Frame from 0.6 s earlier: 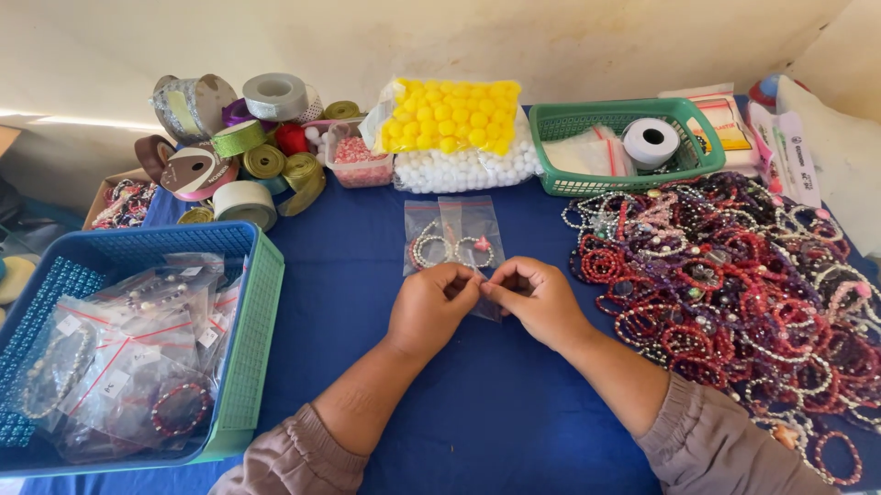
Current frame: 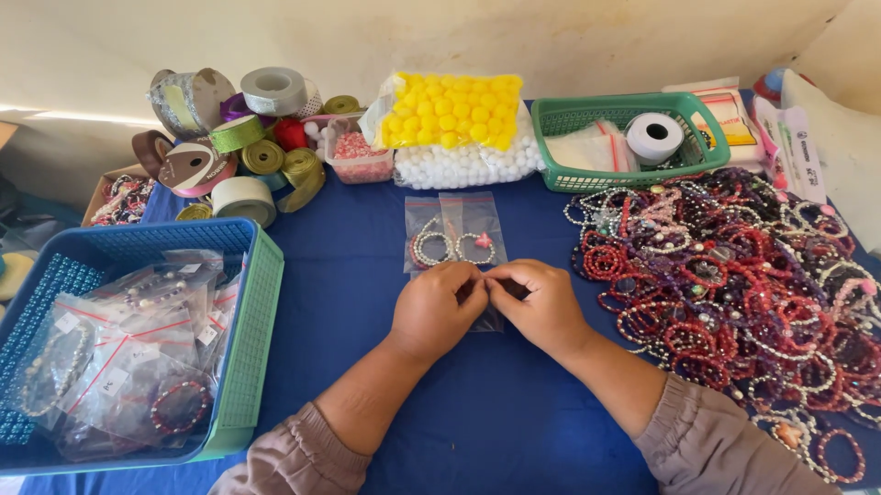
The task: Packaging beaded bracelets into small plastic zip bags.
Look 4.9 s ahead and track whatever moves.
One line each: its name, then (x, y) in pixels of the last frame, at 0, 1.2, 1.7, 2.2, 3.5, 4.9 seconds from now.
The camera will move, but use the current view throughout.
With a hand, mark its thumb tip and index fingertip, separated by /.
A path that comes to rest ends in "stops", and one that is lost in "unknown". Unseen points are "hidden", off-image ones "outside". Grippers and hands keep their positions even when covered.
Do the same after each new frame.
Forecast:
small clear zip bag with dark bracelet: (486, 311) (476, 310) (475, 318) (475, 318) (459, 307) (477, 292)
left hand: (482, 283)/(478, 282) (474, 275)/(477, 267) (477, 277)/(477, 270) (477, 277)/(477, 272) (459, 261)/(464, 267) (498, 337)/(487, 238)
right hand: (491, 283)/(487, 273) (500, 281)/(490, 272) (489, 285)/(494, 279) (490, 282)/(487, 272) (488, 312)/(477, 287) (497, 285)/(489, 273)

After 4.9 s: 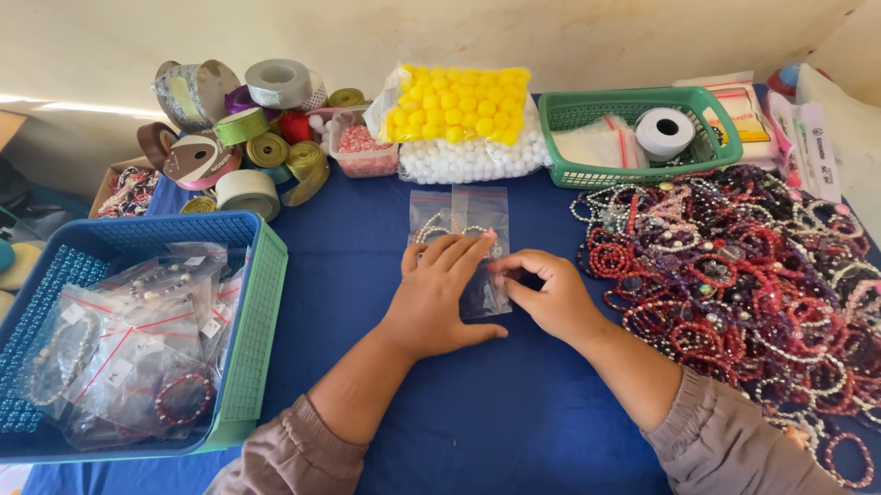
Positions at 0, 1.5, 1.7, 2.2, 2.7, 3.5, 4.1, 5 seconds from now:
small clear zip bag with dark bracelet: (479, 289) (483, 289) (481, 285) (472, 276) (474, 266) (474, 265) (477, 286) (472, 285)
left hand: (500, 335)/(489, 235) (501, 317)/(488, 264) (496, 311)/(486, 256) (496, 317)/(470, 245) (443, 252)/(436, 253) (445, 247)/(442, 254) (504, 327)/(483, 245) (479, 288)/(477, 288)
right hand: (500, 282)/(492, 270) (504, 282)/(506, 274) (504, 291)/(489, 280) (493, 302)/(492, 257) (503, 289)/(506, 242) (500, 289)/(503, 243) (493, 305)/(490, 263) (501, 287)/(501, 278)

